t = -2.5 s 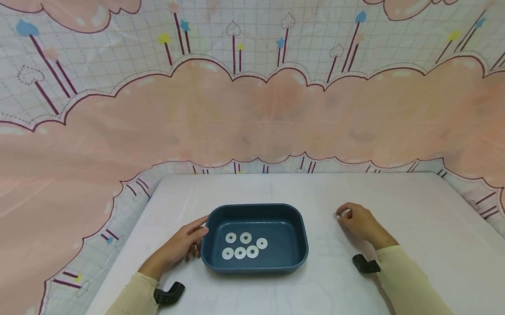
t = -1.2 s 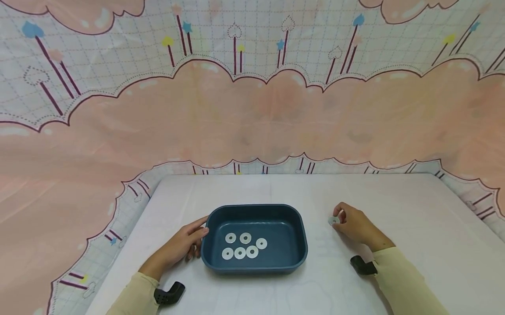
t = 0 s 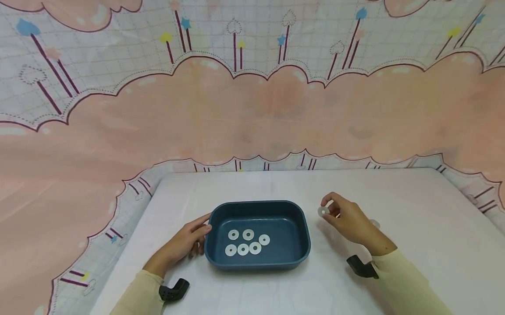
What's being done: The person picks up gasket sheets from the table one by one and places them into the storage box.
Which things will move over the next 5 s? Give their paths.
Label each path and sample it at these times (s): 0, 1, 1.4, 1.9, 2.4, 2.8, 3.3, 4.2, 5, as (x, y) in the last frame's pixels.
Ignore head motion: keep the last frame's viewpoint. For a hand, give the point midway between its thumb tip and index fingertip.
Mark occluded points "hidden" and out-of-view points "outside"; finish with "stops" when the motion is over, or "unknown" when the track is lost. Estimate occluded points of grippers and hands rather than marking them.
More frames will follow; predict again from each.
round metal gasket washer: (324, 211) (289, 221) (277, 225) (265, 235) (263, 243) (263, 249) (264, 250) (267, 253) (267, 253)
right hand: (317, 211) (283, 220) (271, 225) (260, 233) (258, 240) (258, 246) (260, 248) (258, 242) (277, 230)

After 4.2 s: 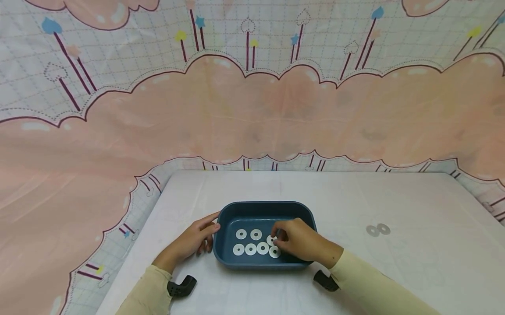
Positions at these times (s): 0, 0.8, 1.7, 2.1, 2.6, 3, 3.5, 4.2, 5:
right hand: (267, 240) (286, 229) (319, 225) (333, 222) (351, 215) (366, 215) (375, 221) (376, 226) (378, 228)

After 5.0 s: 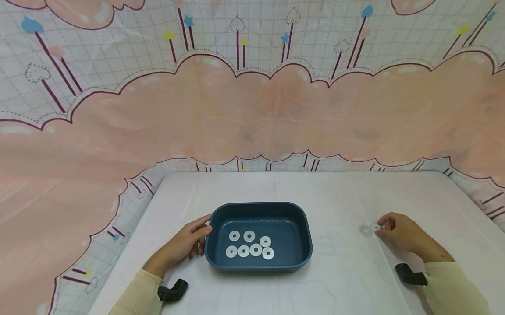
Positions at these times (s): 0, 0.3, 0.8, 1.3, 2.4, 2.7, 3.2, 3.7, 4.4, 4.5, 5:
round metal gasket washer: (376, 228) (374, 227) (372, 227) (371, 226) (334, 208) (323, 208) (303, 206) (285, 199) (265, 208) (262, 209) (259, 217)
right hand: (372, 228) (371, 228) (371, 225) (369, 224) (332, 205) (321, 204) (300, 202) (283, 195) (261, 204) (259, 206) (256, 213)

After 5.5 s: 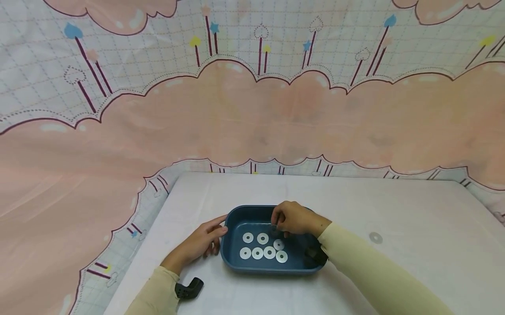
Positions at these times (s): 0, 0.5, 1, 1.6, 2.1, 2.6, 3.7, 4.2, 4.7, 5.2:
right hand: (270, 227) (268, 231) (269, 229) (277, 221) (302, 222) (319, 223) (347, 222) (359, 227) (369, 233) (371, 237)

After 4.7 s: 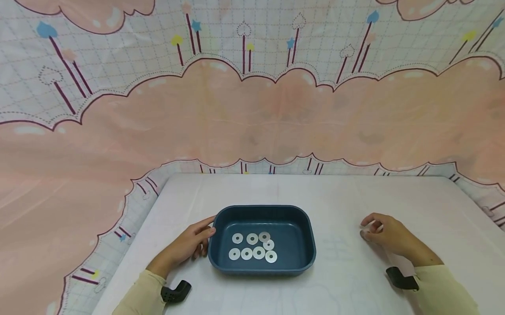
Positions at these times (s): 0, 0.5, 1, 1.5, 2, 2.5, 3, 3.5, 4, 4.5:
round metal gasket washer: (365, 234) (365, 234) (365, 234) (364, 234) (364, 234) (360, 232) (333, 225) (306, 222) (288, 224) (273, 228)
right hand: (357, 231) (359, 235) (360, 235) (359, 235) (358, 234) (354, 232) (328, 225) (300, 220) (282, 225) (268, 226)

